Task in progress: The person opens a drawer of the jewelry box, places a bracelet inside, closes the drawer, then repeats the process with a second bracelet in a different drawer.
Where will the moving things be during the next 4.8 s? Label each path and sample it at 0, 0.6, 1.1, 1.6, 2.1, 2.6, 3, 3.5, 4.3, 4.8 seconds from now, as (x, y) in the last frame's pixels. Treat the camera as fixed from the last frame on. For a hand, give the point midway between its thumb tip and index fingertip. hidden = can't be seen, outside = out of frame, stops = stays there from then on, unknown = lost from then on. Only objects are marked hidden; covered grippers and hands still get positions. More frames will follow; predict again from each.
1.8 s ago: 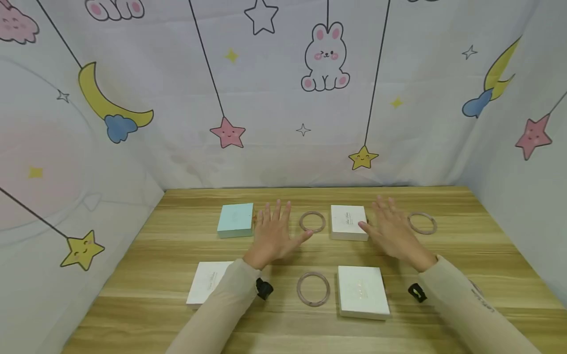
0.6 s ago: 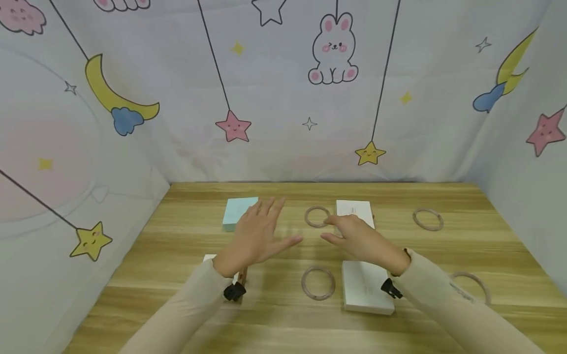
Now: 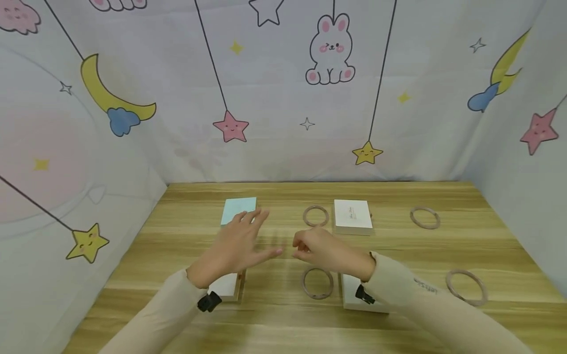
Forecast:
left hand: (271, 229) (256, 255) (241, 266) (233, 274) stops
right hand: (289, 251) (266, 267) (253, 274) (243, 274) (236, 277) (236, 276) (238, 275) (239, 276) (243, 276) (245, 275)

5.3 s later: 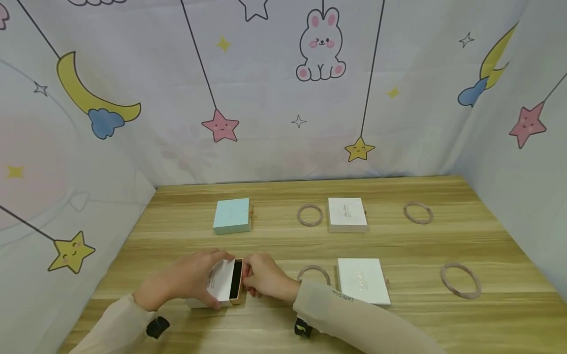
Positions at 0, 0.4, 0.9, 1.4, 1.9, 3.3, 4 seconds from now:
right hand: (241, 278) (243, 278) (244, 279) (247, 278) (249, 278) (255, 278) (257, 278)

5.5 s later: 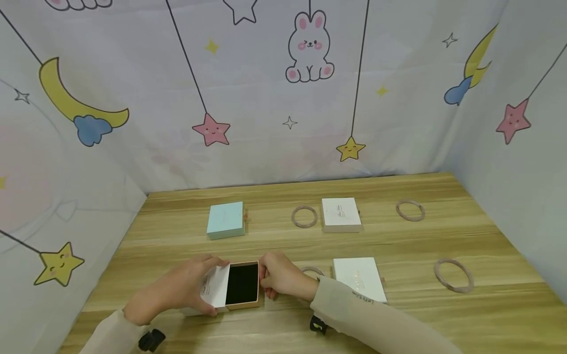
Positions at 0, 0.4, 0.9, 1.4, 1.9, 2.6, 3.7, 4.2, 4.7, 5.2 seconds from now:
mauve bangle bracelet: (310, 275) (310, 275) (310, 275) (310, 275) (310, 275) (310, 275) (306, 285) (304, 283) (297, 278) (281, 272)
right hand: (259, 281) (259, 280) (258, 281) (263, 275) (278, 279) (296, 288) (298, 289) (294, 287) (288, 276) (276, 274)

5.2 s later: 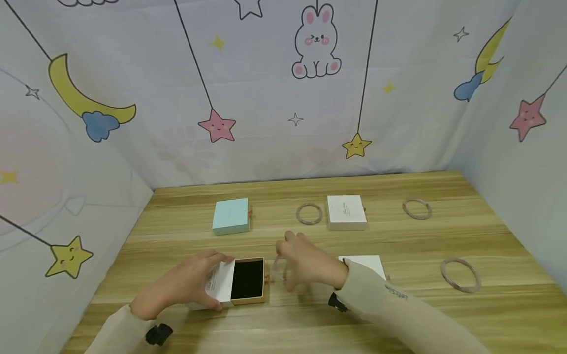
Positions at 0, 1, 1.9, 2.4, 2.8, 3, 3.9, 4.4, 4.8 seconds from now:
mauve bangle bracelet: (288, 269) (262, 273) (252, 277) (250, 278) (248, 278) (247, 279) (247, 278) (241, 278) (241, 278)
right hand: (280, 270) (255, 280) (245, 286) (243, 287) (240, 284) (239, 285) (239, 283) (244, 264) (254, 255)

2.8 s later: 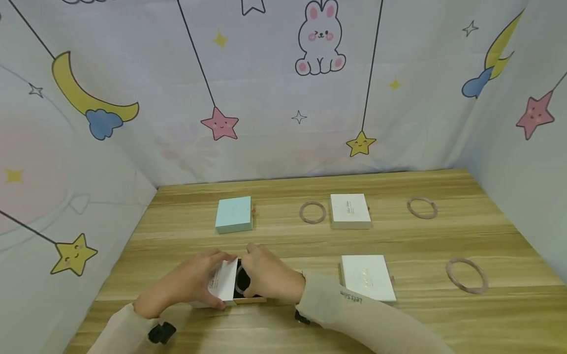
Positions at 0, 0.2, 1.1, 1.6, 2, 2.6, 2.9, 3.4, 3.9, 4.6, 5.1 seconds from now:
right hand: (242, 283) (241, 284) (242, 282) (247, 263) (257, 254) (267, 274) (266, 277) (261, 276) (254, 277) (245, 277) (240, 279)

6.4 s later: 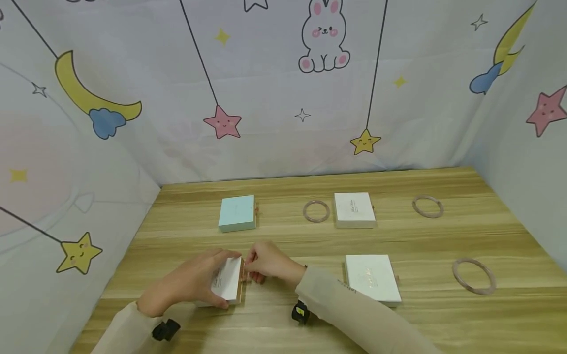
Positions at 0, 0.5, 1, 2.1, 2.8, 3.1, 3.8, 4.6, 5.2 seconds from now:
left hand: (232, 278) (236, 265) (235, 245) (236, 216) (241, 207) (241, 208) stops
right hand: (242, 267) (246, 246) (254, 230) (258, 211) (252, 208) stops

